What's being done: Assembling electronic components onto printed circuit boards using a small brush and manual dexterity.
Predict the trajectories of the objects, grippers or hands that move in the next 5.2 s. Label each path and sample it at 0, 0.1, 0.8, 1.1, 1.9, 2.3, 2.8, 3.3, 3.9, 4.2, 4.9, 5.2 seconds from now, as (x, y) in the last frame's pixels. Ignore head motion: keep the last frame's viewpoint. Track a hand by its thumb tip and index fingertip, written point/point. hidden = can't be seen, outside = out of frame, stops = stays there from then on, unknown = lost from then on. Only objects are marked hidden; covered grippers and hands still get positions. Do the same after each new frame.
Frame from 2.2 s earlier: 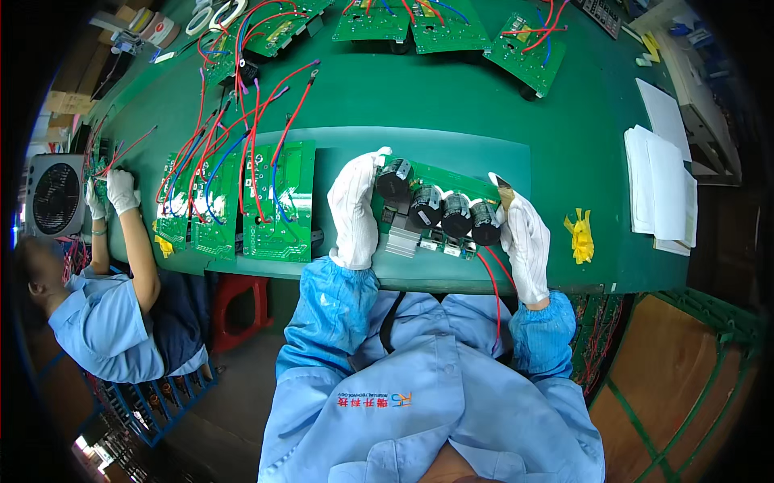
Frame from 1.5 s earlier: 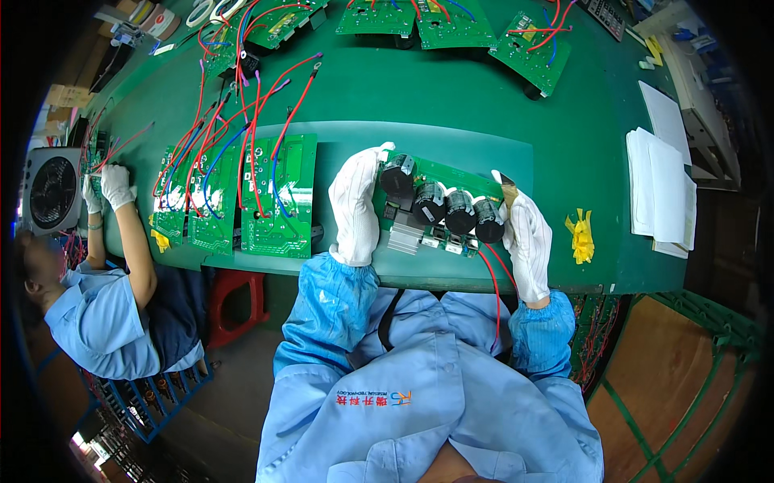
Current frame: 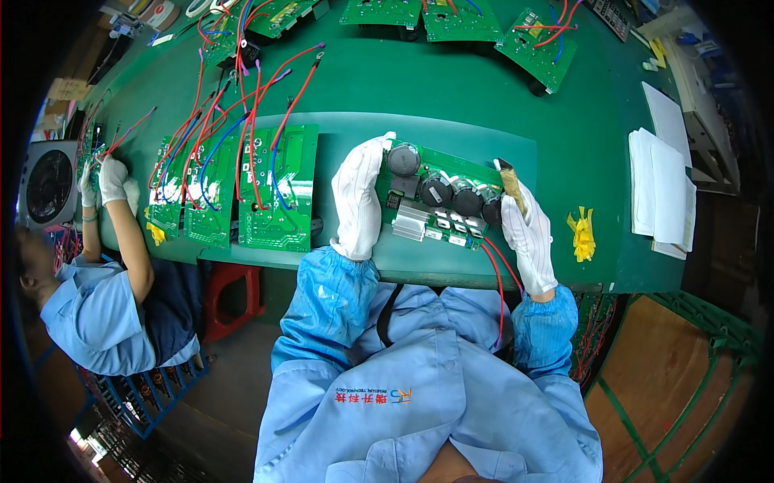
green circuit board with four capacitors and wires: (440, 197) (441, 198) (442, 194) (444, 194) (444, 192) (443, 192) (442, 192) (443, 193) (443, 190) (441, 188) (467, 184) (539, 206)
tape-wrapped blade tool: (510, 184) (511, 185) (506, 173) (516, 238) (496, 210) (493, 209) (495, 214) (494, 212) (506, 234) (508, 238) (563, 226) (587, 228)
left hand: (374, 152)/(390, 144) (373, 152)/(390, 144) (385, 147)/(381, 124) (403, 155)/(377, 130) (402, 155)/(377, 133) (395, 152)/(378, 133) (393, 155)/(376, 134) (395, 154)/(375, 133) (408, 140)/(386, 130) (405, 136)/(386, 132) (477, 148)/(427, 86) (544, 219)/(562, 134)
right hand: (499, 200)/(502, 179) (501, 198)/(502, 178) (513, 188)/(510, 173) (520, 251)/(521, 230) (510, 227)/(510, 199) (505, 224)/(505, 202) (509, 224)/(505, 206) (511, 224)/(506, 203) (516, 245)/(512, 223) (519, 248)/(515, 227) (565, 240)/(562, 224) (586, 246)/(585, 230)

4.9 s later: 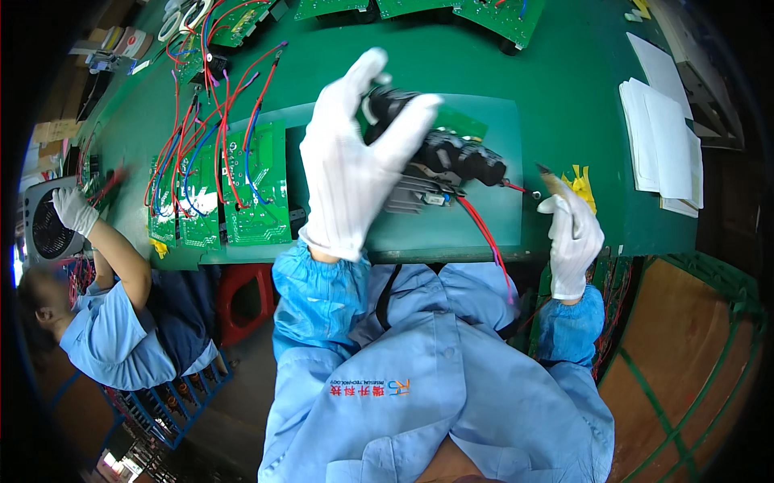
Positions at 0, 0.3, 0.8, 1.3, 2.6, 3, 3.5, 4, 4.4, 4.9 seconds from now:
green circuit board with four capacitors and wires: (429, 151) (512, 163) (415, 137) (255, 102) (418, 182) stops
tape-wrapped blade tool: (555, 186) (582, 186) (597, 225) (337, 235) (518, 188) stops
left hand: (432, 112)/(371, 60) (523, 177)/(522, 80) (373, 68)/(334, 50) (228, 146)/(191, 119) (342, 148)/(344, 131) (345, 148)/(345, 130) (347, 151)/(345, 130) (339, 151)/(349, 132) (344, 145)/(355, 131) (353, 138)/(357, 135)
right hand: (558, 201)/(553, 184) (583, 205)/(580, 189) (571, 223)/(572, 201) (342, 246)/(346, 218) (516, 178)/(482, 177) (518, 177)/(483, 180) (519, 175)/(486, 178) (518, 178)/(485, 182) (520, 180)/(486, 179) (519, 178)/(488, 176)

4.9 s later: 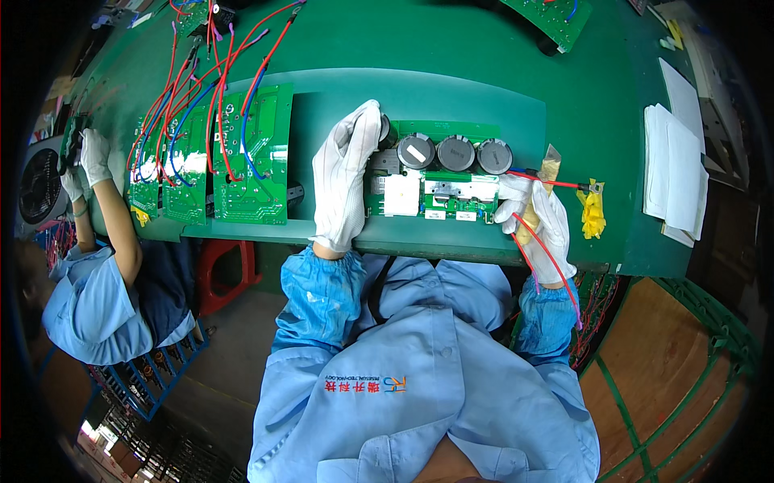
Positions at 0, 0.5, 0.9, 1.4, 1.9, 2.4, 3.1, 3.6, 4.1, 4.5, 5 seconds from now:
green circuit board with four capacitors and wires: (439, 170) (437, 170) (435, 170) (432, 171) (431, 171) (428, 172) (399, 157) (410, 159) (408, 175) stops
tape-wrapped blade tool: (541, 192) (540, 192) (539, 193) (537, 195) (537, 197) (535, 197) (571, 175) (554, 178) (503, 176) (516, 184) (489, 187)
left hand: (374, 115)/(374, 111) (373, 113)/(375, 114) (370, 114)/(374, 114) (365, 119)/(372, 111) (365, 118)/(372, 107) (319, 117)/(371, 109) (388, 198)/(334, 151) (411, 226)/(460, 234) (369, 208)/(315, 163) (276, 167)/(278, 117) (315, 164)/(327, 124)
right hand: (540, 185)/(507, 176) (538, 185)/(505, 175) (539, 185)/(499, 179) (537, 185)/(498, 181) (537, 188)/(497, 178) (534, 188)/(498, 183) (583, 165)/(550, 141) (559, 168)/(525, 152) (496, 175)/(486, 161) (511, 174)/(487, 157) (479, 194)/(470, 176)

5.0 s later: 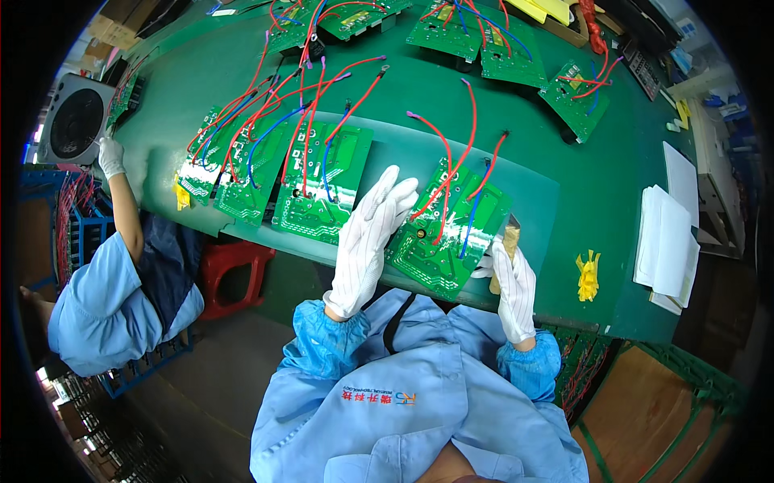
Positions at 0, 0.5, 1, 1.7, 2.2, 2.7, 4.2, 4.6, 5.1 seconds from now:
green circuit board with four capacitors and wires: (452, 229) (460, 226) (444, 233) (180, 104) stops
tape-wrapped blade tool: (507, 249) (521, 232) (553, 226) (475, 226) (388, 202) (356, 219) (249, 410) (339, 446) (557, 316)
green circuit board with red and blue wires: (322, 180) (322, 180) (322, 180) (322, 180) (322, 180) (305, 177) (264, 157) stops
green circuit board with red and blue wires: (253, 168) (253, 168) (253, 168) (253, 168) (253, 168) (253, 160) (223, 136) stops
green circuit board with red and blue wires: (206, 156) (206, 156) (206, 156) (206, 156) (206, 156) (209, 145) (196, 121) stops
left hand: (388, 201)/(392, 172) (460, 243)/(429, 184) (469, 257)/(466, 178) (194, 121)/(174, 80) (190, 130)/(166, 115) (254, 183)/(218, 156) (362, 161)/(370, 116) (550, 138)/(560, 93) (579, 115)/(587, 89)
right hand: (499, 253)/(492, 238) (512, 227)/(510, 201) (543, 218)/(536, 197) (462, 225)/(453, 207) (376, 221)/(373, 201) (333, 219)/(331, 209) (290, 386)/(309, 350) (422, 401)/(447, 368) (554, 329)/(570, 279)

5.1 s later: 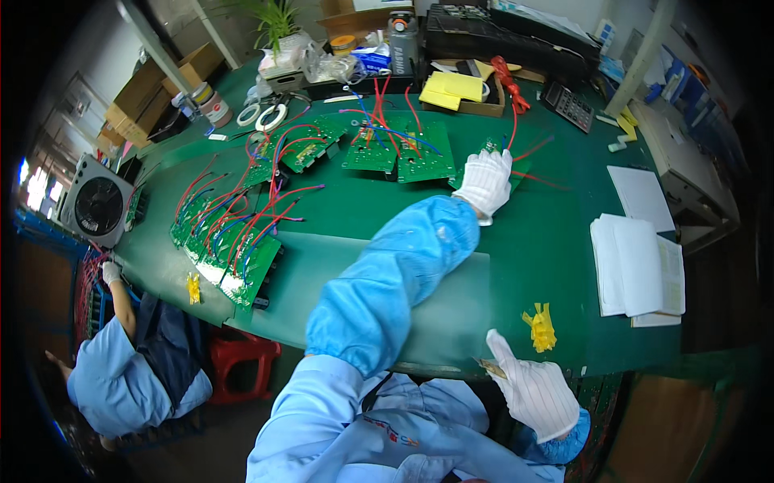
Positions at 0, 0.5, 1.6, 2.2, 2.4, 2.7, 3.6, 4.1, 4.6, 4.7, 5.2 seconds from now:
tape-wrapped blade tool: (492, 368) (474, 370) (457, 311) (453, 319) (452, 319) hidden hidden hidden (457, 337) (454, 338) (446, 342)
green circuit board with capacitors and yellow tape: (498, 173) (419, 267) (404, 327) (401, 328) (402, 326) (399, 325) (409, 344) (400, 313) stops
green circuit board with yellow tape and wires: (426, 153) (421, 184) stops
left hand: (498, 183)/(499, 156) (422, 274)/(439, 266) (439, 364)/(449, 347) (436, 366)/(446, 352) (436, 364)/(446, 351) (437, 360)/(445, 349) (420, 331)/(427, 312) (423, 294)/(418, 274) (420, 349)/(427, 323) (421, 346)/(430, 320) (417, 348)/(431, 330)
right hand: (495, 380)/(494, 332) (467, 381)/(460, 348) (458, 312)/(448, 285) (462, 334)/(432, 314) (461, 330)/(431, 313) (456, 314)/(424, 291) (562, 325)/(569, 301) (507, 345)/(511, 321) (452, 342)/(454, 319) (449, 343)/(449, 320) (447, 348)/(440, 323)

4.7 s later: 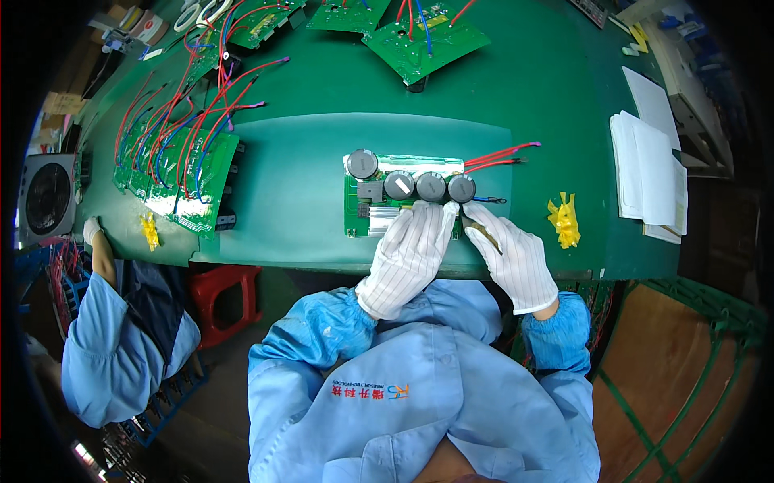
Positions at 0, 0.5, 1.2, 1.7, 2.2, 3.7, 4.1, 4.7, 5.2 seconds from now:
tape-wrapped blade tool: (479, 229) (468, 234) hidden hidden (486, 213) (474, 202) (477, 199) (470, 211) (505, 220)
green circuit board with capacitors and yellow tape: (405, 197) (404, 199) (406, 195) (411, 193) (424, 196) stops
left hand: (435, 239)/(448, 206) (430, 242)/(449, 220) (429, 244)/(454, 222) (424, 239)/(439, 214) (403, 190)/(413, 159) (406, 194)/(415, 157) (406, 192)/(415, 158) (405, 196)/(413, 157) (393, 202)/(377, 145)
right hand: (473, 235)/(473, 207) (468, 242)/(460, 210) (484, 224)/(459, 202) (476, 230)/(462, 206) (497, 224)/(466, 204) (485, 217)/(487, 215) (491, 211)/(495, 212) (492, 220)/(481, 203) (506, 226)/(506, 207)

